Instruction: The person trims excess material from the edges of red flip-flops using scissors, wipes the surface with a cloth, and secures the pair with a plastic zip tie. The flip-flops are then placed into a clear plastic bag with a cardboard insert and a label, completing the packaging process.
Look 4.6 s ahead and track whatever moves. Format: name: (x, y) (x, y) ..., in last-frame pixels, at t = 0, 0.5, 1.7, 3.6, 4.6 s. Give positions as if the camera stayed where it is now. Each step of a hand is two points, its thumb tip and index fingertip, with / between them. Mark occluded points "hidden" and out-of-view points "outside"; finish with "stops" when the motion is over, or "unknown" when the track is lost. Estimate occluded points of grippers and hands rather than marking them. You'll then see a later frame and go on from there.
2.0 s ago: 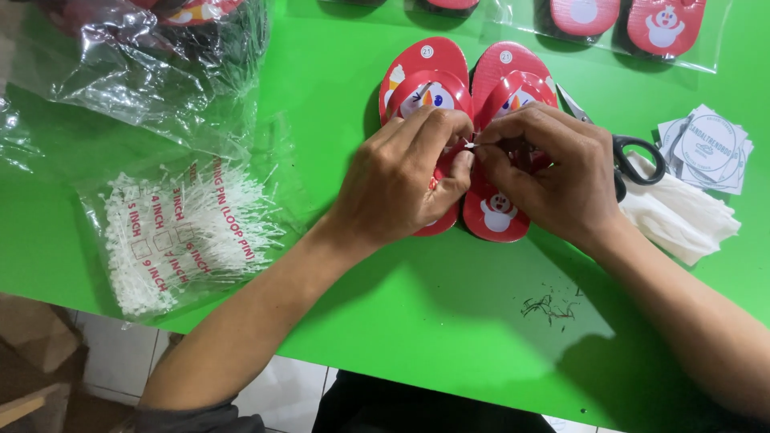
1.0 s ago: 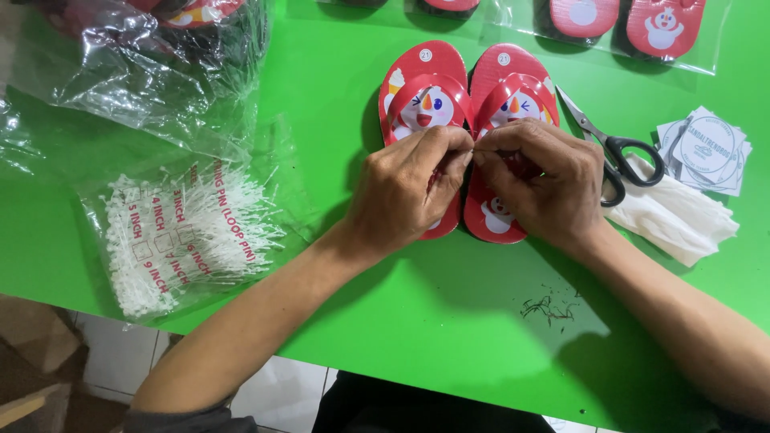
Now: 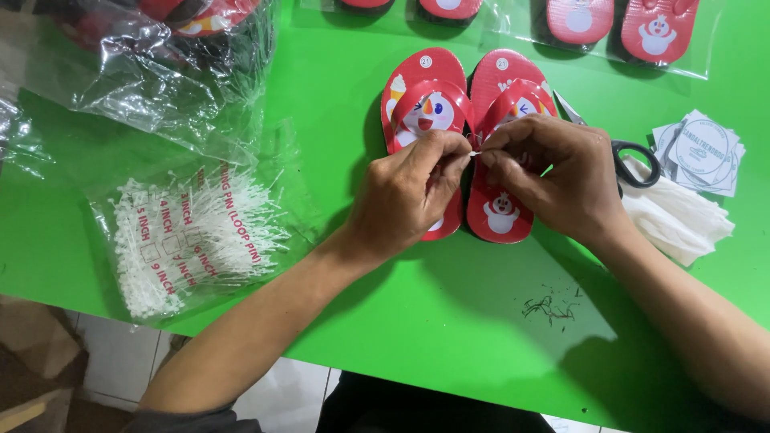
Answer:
left hand: (465, 154)/(467, 155) (472, 158)/(470, 155) (464, 153)/(468, 155) outside outside/(718, 273)
right hand: (491, 153)/(492, 147) (486, 156)/(478, 152) (488, 155)/(475, 155) unknown

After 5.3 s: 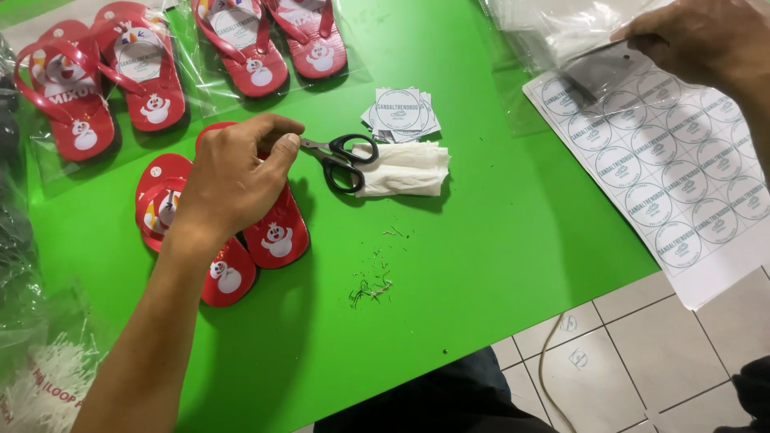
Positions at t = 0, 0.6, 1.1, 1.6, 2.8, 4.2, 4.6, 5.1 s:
pair of red flip-flops: (226, 213) (226, 213) (226, 213) (226, 213) (226, 213) (247, 244) (286, 198) (280, 183)
white plastic loop pin: hidden hidden hidden hidden hidden (221, 245) (262, 205) hidden
clear plastic bag with white header: (584, 30) (608, 11) (414, 5) (323, 51) (236, 142) outside (31, 174) (84, 178)
left hand: (296, 136)/(301, 131) (317, 128)/(305, 111) (441, 113)/outside (354, 139)/(254, 20) (343, 243)/(341, 213) outside (92, 159)/(89, 119) (214, 168)/(201, 166)
right hand: (635, 43)/(621, 35) (667, 8)/(659, 7) outside (363, 62)/(334, 12) (172, 170)/(119, 89) (246, 242)/(231, 224) (307, 202)/(292, 178) (260, 173)/(259, 163)

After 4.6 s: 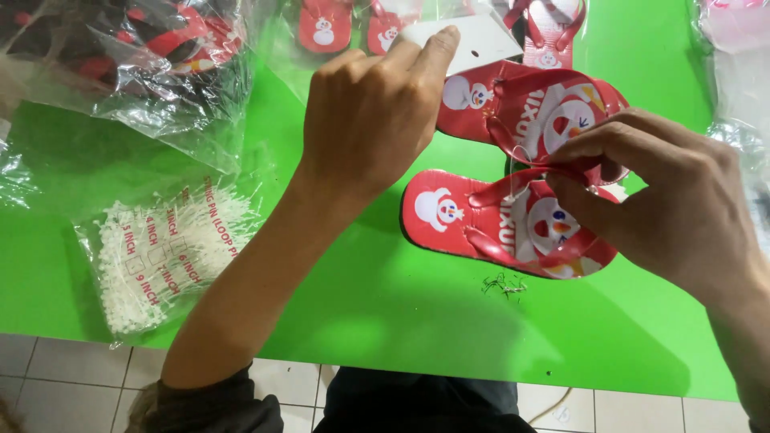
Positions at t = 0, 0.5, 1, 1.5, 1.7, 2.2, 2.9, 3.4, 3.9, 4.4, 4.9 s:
pair of red flip-flops: (520, 171) (505, 155) (472, 152) (460, 137) (466, 125) (467, 124) (440, 140) (419, 130) (419, 119) (399, 116) (381, 101)
clear plastic bag with white header: (367, 48) (369, 71) (367, 77) (373, 78) (377, 75) (373, 82) (391, 97) (399, 112) (412, 124) (408, 137) (405, 136)
left hand: (419, 60)/(443, 27) (468, 115)/(461, 108) (442, 112)/(440, 118) (445, 106)/(449, 119) (449, 104)/(458, 98) (458, 113)/(469, 101) (464, 115)/(454, 121) (478, 131)/(481, 98) (503, 148)/(498, 111) (499, 155)/(488, 124) (512, 191)/(522, 154)
right hand: (555, 183)/(559, 157) (505, 139)/(512, 130) (495, 203)/(524, 105) (468, 224)/(487, 166) (479, 203)/(501, 146) (494, 191)/(502, 160) (508, 172)/(503, 153) (477, 179)/(481, 154) (492, 194)/(502, 207) (501, 192)/(503, 179) (449, 146)/(446, 119)

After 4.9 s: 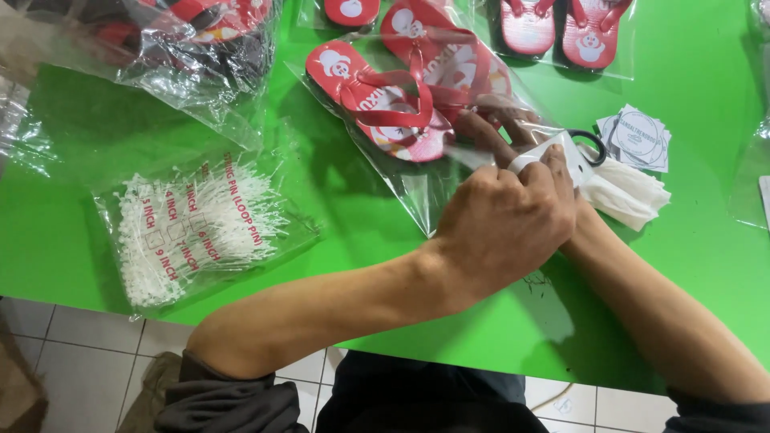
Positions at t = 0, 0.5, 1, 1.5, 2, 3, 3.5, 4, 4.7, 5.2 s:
pair of red flip-flops: (409, 82) (410, 80) (390, 115) (397, 120) (391, 125) (392, 107) stops
clear plastic bag with white header: (436, 120) (438, 120) (424, 141) (431, 146) (436, 156) (438, 142) (438, 142) (438, 142) (435, 130) (437, 130)
small paper label with round logo: (639, 137) (639, 137) (639, 137) (639, 137) (639, 137) (639, 137) (643, 135) (688, 110) (593, 212) (464, 151)
left hand: (546, 183)/(559, 145) (542, 202)/(550, 173) (549, 205)/(579, 167) (568, 226)/(572, 172) (419, 171)/(383, 100) (418, 162)/(391, 93) (418, 155)/(396, 92) (419, 155)/(397, 91) (525, 220)/(552, 178) (569, 171)/(583, 147)
right hand: (478, 133)/(477, 104) (466, 142)/(481, 92) (537, 145)/(518, 124) (503, 140)/(488, 139) (451, 192)/(464, 135) (671, 167)/(676, 142) (641, 158)/(653, 119) (699, 119)/(710, 117) (626, 250)/(612, 215) (464, 158)/(518, 148)

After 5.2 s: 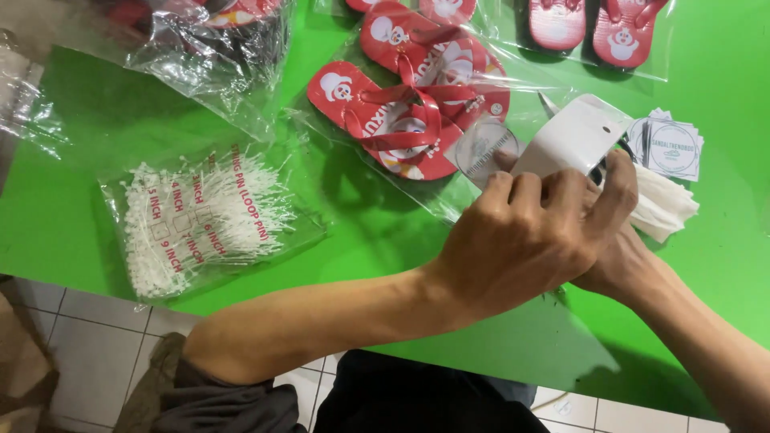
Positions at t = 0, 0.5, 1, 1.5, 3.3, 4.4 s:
small paper label with round logo: (484, 150) (380, 122) (384, 119) (374, 117) (383, 143) (381, 148)
left hand: (597, 177)/(614, 152) (609, 191)/(618, 171) (587, 196)/(617, 177) (587, 192)/(615, 173) (591, 195)/(603, 174) (582, 197)/(597, 178)
right hand: (481, 156)/(540, 149) (404, 161)/(397, 128) (389, 164)/(404, 133) (400, 158)/(402, 126) (386, 175)/(381, 141) (454, 117)/(395, 123)

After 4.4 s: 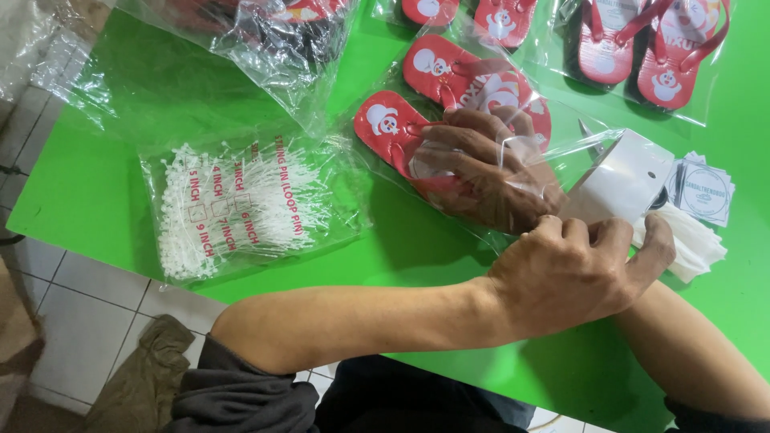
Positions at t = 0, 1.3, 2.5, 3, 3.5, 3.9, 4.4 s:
pair of red flip-flops: (451, 123) (451, 123) (451, 123) (451, 123) (486, 106) (519, 74) (564, 146)
clear plastic bag with white header: (499, 149) (500, 150) (539, 152) (517, 153) (551, 157) (658, 84) (674, 108)
small paper label with round logo: (431, 160) (430, 160) (468, 145) (468, 145) (496, 155) (520, 163) (561, 177)
left hand: (632, 233)/(650, 216) (634, 235)/(654, 217) (641, 220)/(672, 182) (532, 331)/(562, 252) (661, 185)/(730, 67) outside/(754, 28) outside
right hand: (506, 139)/(445, 137) (433, 193)/(417, 153) (595, 259)/(600, 257) (676, 210)/(664, 168) (708, 151)/(713, 135) outside outside

